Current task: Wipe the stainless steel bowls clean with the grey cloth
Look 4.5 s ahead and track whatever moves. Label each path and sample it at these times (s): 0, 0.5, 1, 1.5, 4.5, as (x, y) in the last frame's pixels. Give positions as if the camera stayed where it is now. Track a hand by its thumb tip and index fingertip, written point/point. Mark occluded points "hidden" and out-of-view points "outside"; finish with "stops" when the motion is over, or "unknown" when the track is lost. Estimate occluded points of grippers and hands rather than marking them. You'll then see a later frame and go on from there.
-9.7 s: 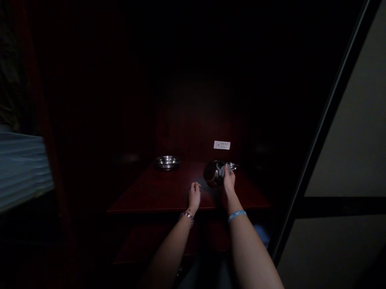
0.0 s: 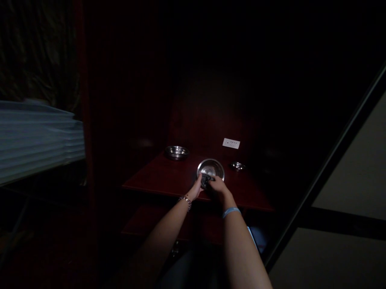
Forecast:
grey cloth: (207, 180) (235, 169) (217, 174) (219, 182) (223, 175)
left hand: (201, 172)/(209, 175) (196, 171)/(203, 170) (195, 171)/(204, 171) (198, 171)/(202, 169) (206, 187)/(208, 183)
right hand: (210, 183)/(205, 180) (237, 172)/(235, 170) (215, 176)/(214, 176) (215, 181)/(216, 183) (222, 171)/(225, 175)

